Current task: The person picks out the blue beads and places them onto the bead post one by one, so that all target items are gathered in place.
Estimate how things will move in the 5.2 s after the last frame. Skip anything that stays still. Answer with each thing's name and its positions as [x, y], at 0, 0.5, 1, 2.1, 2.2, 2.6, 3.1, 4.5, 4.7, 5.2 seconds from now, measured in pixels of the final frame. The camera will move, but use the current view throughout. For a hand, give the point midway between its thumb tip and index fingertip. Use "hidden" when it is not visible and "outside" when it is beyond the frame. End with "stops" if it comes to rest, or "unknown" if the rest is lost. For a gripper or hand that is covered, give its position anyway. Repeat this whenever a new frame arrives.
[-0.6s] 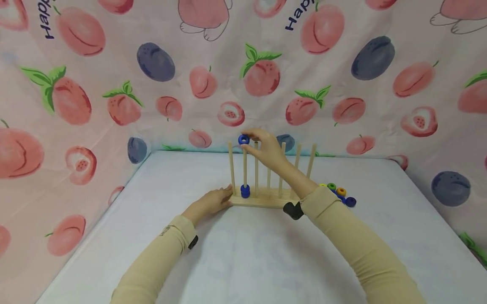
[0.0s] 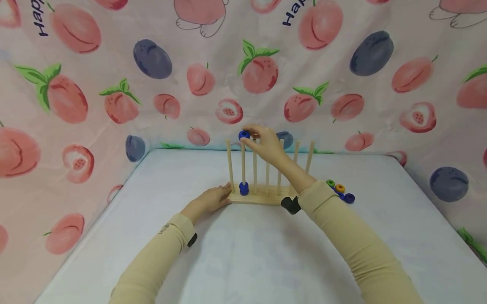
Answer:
blue bead: [244, 135] [242, 148] [244, 181] stops
right hand: [243, 135] [241, 136] [243, 138] [295, 162] [301, 165] [318, 176] [328, 185] [337, 196] stops

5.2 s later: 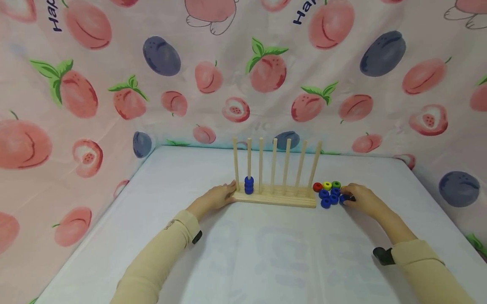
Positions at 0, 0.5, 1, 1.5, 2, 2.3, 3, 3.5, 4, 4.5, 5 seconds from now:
blue bead: [344, 198] [344, 201] [331, 198] [311, 195] [294, 188] [281, 181] [263, 170] [258, 158] [255, 146] [252, 139] [252, 137]
right hand: [342, 198] [341, 201] [329, 199] [310, 195] [293, 188] [281, 181] [261, 172] [259, 160] [254, 147] [251, 139] [250, 136]

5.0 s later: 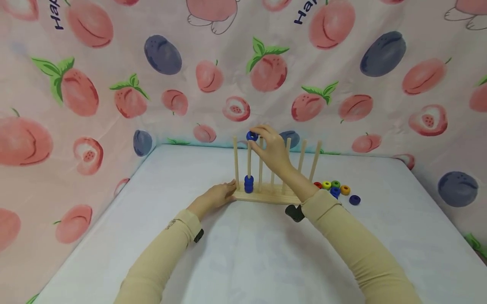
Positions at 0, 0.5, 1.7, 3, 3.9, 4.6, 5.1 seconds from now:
blue bead: [252, 136] [249, 135] [249, 174] stops
right hand: [251, 135] [248, 135] [267, 152] [308, 184] [329, 190] [334, 190] [333, 188]

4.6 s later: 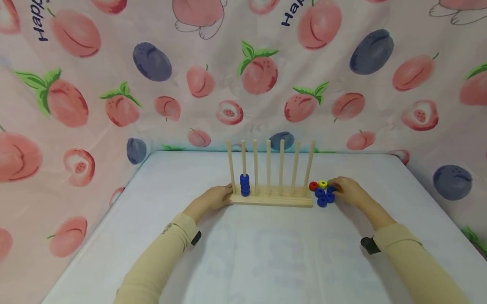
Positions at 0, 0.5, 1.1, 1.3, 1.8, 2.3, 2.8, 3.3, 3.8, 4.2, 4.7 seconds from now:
blue bead: [331, 189] [331, 187] [331, 187] [333, 186] [333, 186] [326, 186] [317, 187] [307, 187] [291, 187] [283, 183] [277, 174]
right hand: [331, 189] [329, 188] [330, 187] [331, 185] [332, 185] [324, 186] [315, 188] [304, 187] [290, 187] [280, 184] [274, 175]

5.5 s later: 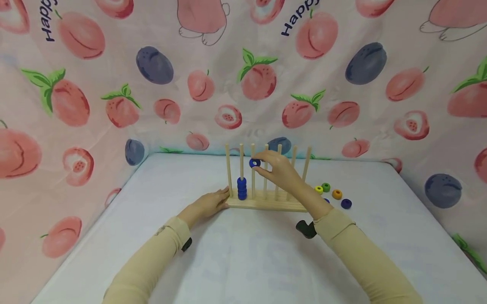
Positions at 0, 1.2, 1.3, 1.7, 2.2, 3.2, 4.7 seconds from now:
blue bead: [255, 163] [241, 141] [241, 141] [242, 176] stops
right hand: [254, 164] [241, 141] [239, 141] [241, 142] [248, 152] [294, 180] [325, 199]

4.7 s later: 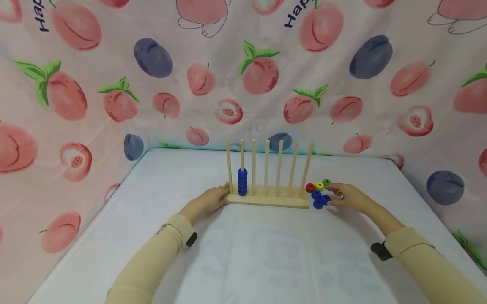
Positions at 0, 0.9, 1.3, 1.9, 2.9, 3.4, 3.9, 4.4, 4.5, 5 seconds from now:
blue bead: [326, 199] [325, 198] [324, 197] [313, 200] [286, 193] [274, 187] [265, 184] [256, 176] [253, 174] [244, 166]
right hand: [326, 196] [325, 200] [324, 199] [314, 200] [286, 192] [276, 188] [266, 185] [257, 178] [254, 176] [245, 166]

